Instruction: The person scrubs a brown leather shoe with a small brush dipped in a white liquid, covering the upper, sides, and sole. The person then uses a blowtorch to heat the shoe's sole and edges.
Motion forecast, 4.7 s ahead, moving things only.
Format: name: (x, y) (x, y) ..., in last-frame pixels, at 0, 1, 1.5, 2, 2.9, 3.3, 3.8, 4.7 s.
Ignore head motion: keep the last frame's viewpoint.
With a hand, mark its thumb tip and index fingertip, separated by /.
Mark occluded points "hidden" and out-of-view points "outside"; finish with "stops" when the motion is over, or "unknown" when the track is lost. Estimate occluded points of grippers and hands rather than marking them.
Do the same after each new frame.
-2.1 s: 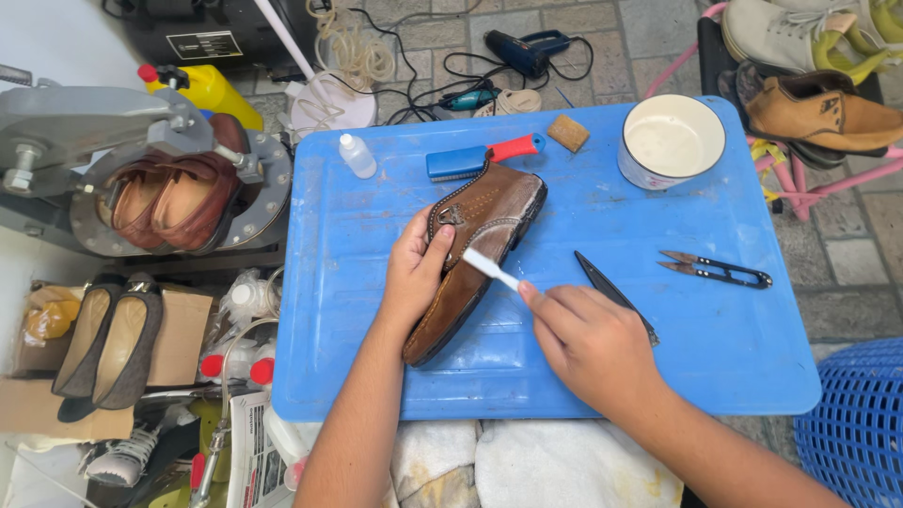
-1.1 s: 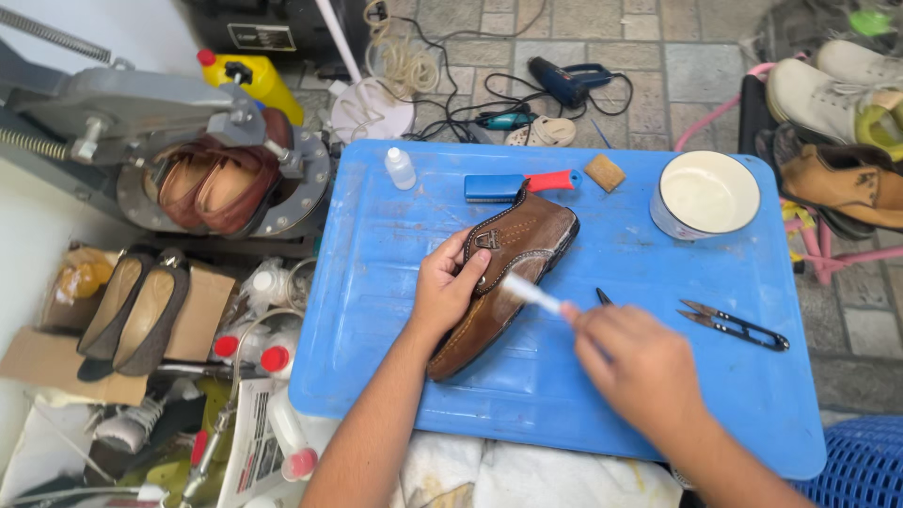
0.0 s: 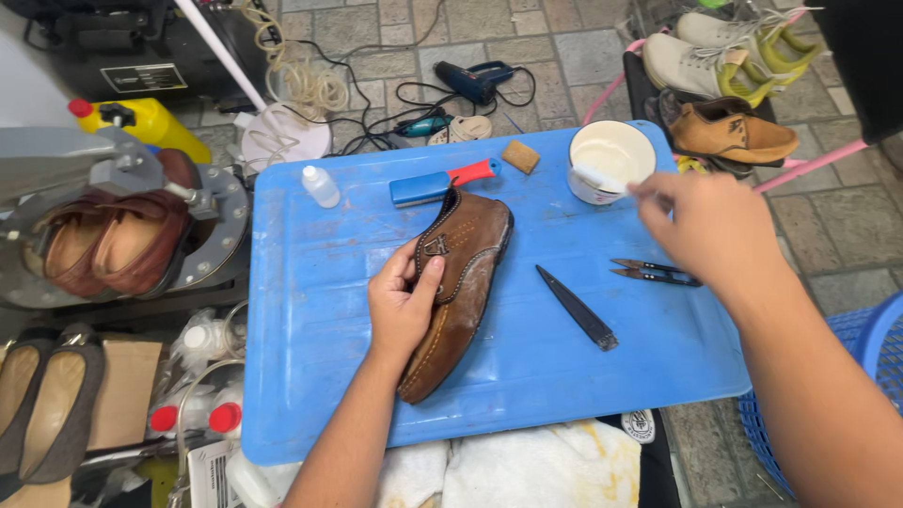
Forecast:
white toothbrush: (617, 185) (575, 252) (494, 337) (507, 313) (492, 356) (496, 354) (502, 330) (504, 337)
right hand: (647, 206)/(640, 195) (606, 278)/(601, 257) (538, 362)/(522, 338) (542, 349)/(531, 326) (545, 401)/(518, 360) (553, 400)/(523, 357) (541, 363)/(529, 343) (522, 341)/(520, 330)

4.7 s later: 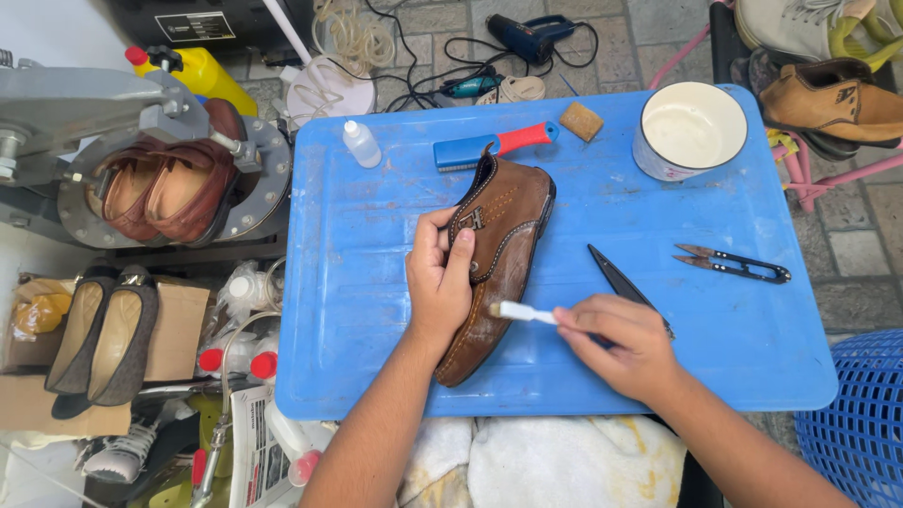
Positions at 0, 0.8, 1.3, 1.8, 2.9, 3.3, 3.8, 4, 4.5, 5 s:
brown leather shoe: (495, 264) (493, 264) (490, 270) (482, 312) (428, 289) (454, 272) (452, 282) (447, 280) (459, 264) (453, 265)
white toothbrush: (545, 317) (575, 240) (709, 142) (719, 128) (712, 135) (737, 145) (583, 255) (566, 265) (527, 255) (555, 242)
left hand: (467, 229)/(463, 214) (467, 228)/(462, 216) (487, 229)/(476, 219) (417, 238)/(426, 242) (432, 431)/(439, 372) (451, 274)/(418, 218) (440, 269)/(424, 247) (460, 313)/(412, 249) (477, 302)/(429, 247) (472, 331)/(416, 243)
right hand: (564, 323)/(563, 311) (591, 269)/(592, 256) (730, 173)/(734, 148) (750, 145)/(746, 136) (741, 151)/(731, 140) (750, 174)/(753, 141) (587, 298)/(582, 258) (573, 304)/(570, 269) (530, 291)/(533, 277) (558, 268)/(559, 263)

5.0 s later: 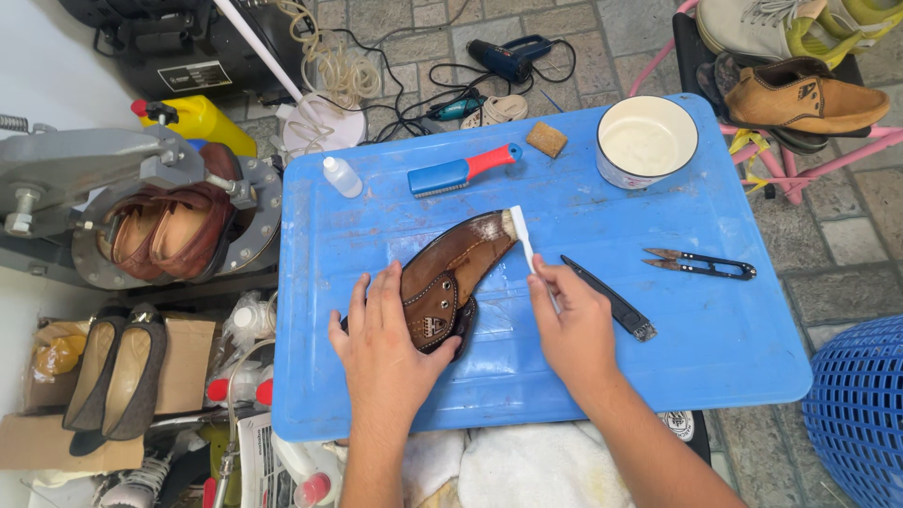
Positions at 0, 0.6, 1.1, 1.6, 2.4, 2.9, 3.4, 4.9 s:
brown leather shoe: (440, 282) (439, 278) (437, 278) (441, 283) (446, 285) (448, 284) (434, 298) (444, 309)
white toothbrush: (529, 254) (533, 250) (537, 249) (503, 261) (506, 260) (534, 247) (542, 247) (432, 339)
left hand: (455, 345)/(394, 264) (434, 349)/(390, 255) (432, 349)/(393, 255) (434, 351)/(392, 258) (437, 354)/(393, 264) (437, 358)/(394, 263) (407, 372)/(361, 282) (411, 392)/(355, 323)
right hand: (533, 279)/(535, 274) (536, 275)/(536, 260) (539, 276)/(537, 260) (511, 291)/(511, 274) (515, 292)/(517, 279) (538, 275)/(538, 257) (547, 271)/(548, 253) (462, 382)/(452, 359)

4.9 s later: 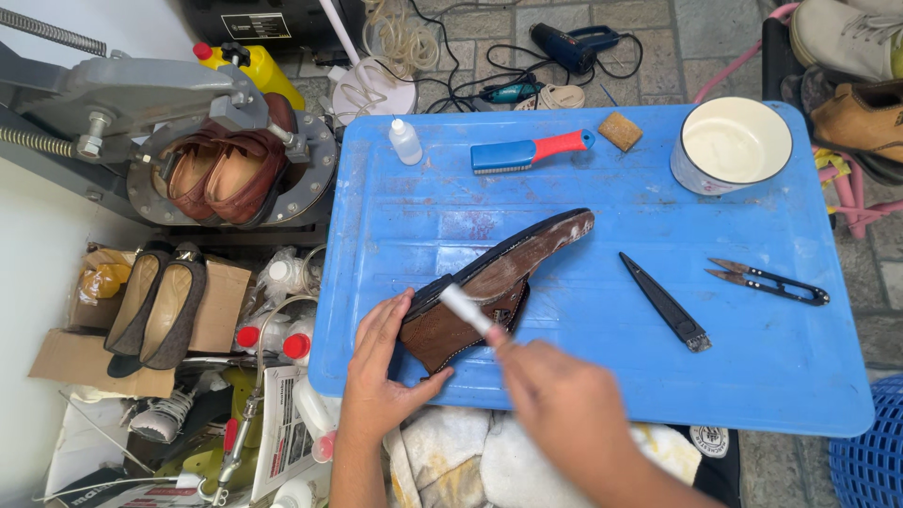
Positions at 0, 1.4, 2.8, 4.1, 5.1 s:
brown leather shoe: (483, 292) (490, 285) (489, 268) (481, 272) (502, 253)
white toothbrush: (480, 320) (469, 310) (500, 328) (631, 234) (766, 151)
left hand: (448, 370)/(404, 293) (457, 363)/(365, 292) (439, 344)/(377, 280) (436, 352)/(373, 285) (470, 317)/(458, 293)
right hand: (506, 368)/(498, 343) (498, 357)/(490, 328) (516, 358)/(508, 335) (646, 275)/(645, 251) (782, 190)/(787, 167)

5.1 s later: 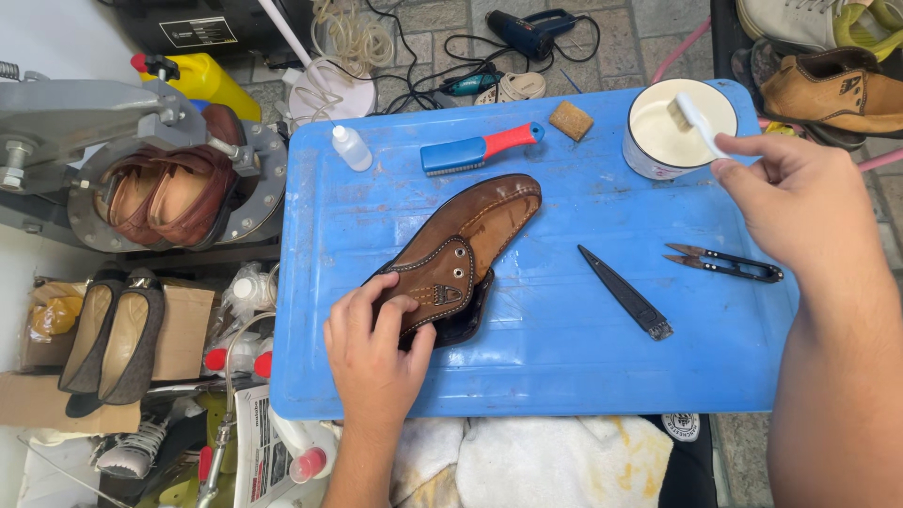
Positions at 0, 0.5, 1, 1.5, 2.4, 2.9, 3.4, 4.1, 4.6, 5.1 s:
brown leather shoe: (451, 258) (454, 259) (462, 263) (460, 263) (461, 267) (460, 262) (461, 265) (465, 277) (469, 278) (457, 282)
white toothbrush: (705, 134) (687, 149) (658, 187) (504, 297) (501, 323) (485, 350) (504, 306) (516, 263) (491, 287) (457, 300)
left hand: (426, 326)/(409, 303) (430, 319)/(412, 298) (432, 310)/(422, 306) (429, 307)/(419, 307) (451, 307)/(405, 300) (450, 306)/(401, 293) (458, 312)/(404, 299) (467, 324)/(408, 310) (471, 334)/(411, 296) (437, 360)/(339, 291)
right hand: (724, 172)/(728, 149) (704, 160)/(709, 159) (672, 224)/(676, 207) (537, 325)/(529, 302) (530, 345)/(525, 326) (512, 373)/(509, 352) (526, 331)/(525, 313) (530, 289)/(535, 276) (514, 318)/(518, 300) (482, 338)/(487, 332)

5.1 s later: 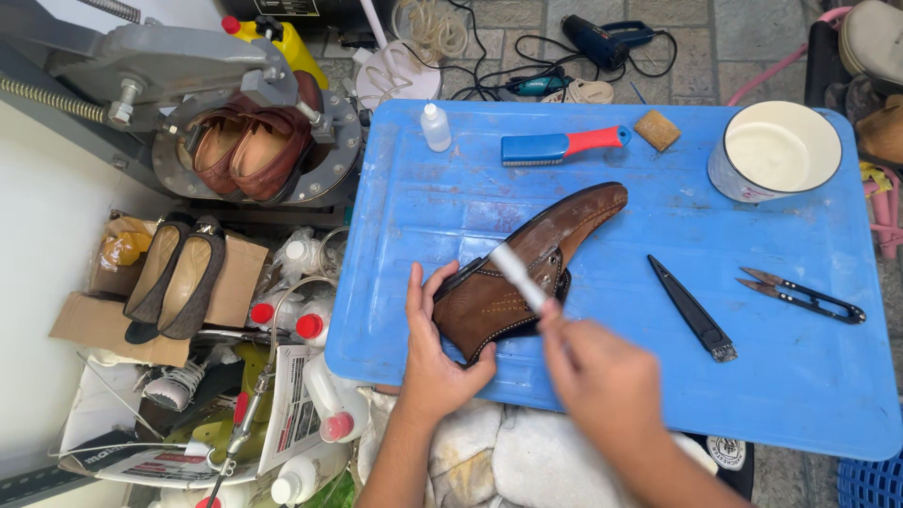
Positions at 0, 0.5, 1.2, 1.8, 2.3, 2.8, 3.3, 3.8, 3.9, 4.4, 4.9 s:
brown leather shoe: (519, 275) (518, 272) (520, 274) (503, 278) (486, 297) stops
white toothbrush: (531, 291) (464, 348) (531, 327) (791, 288) (806, 299) (887, 298) outside stops
small clear plastic bottle: (436, 128) (436, 128) (436, 128) (436, 128) (436, 128) (475, 116) (719, 132) (729, 132) (747, 126) (816, 159) outside
metal blowtorch with red knob: (251, 405) (251, 405) (251, 405) (251, 405) (251, 405) (251, 405) (251, 405) (251, 405) (251, 405) (251, 405) (332, 290)
left hand: (493, 348)/(412, 265) (493, 352)/(393, 266) (489, 352)/(382, 274) (460, 348)/(402, 283) (434, 183)/(384, 153) (482, 128)/(453, 112) (705, 159)/(711, 118) (710, 163)/(718, 109) (731, 159)/(734, 86) (351, 232)/(342, 231) (325, 313)/(320, 303)
right hand: (546, 332)/(551, 327) (496, 380)/(499, 369) (554, 366)/(549, 343) (779, 317)/(799, 304) (795, 326)/(807, 325) (814, 331)/(830, 313) (837, 336)/(859, 309) (835, 336)/(856, 320) (849, 340)/(873, 326) (748, 364)/(775, 346) (572, 397)/(566, 369)

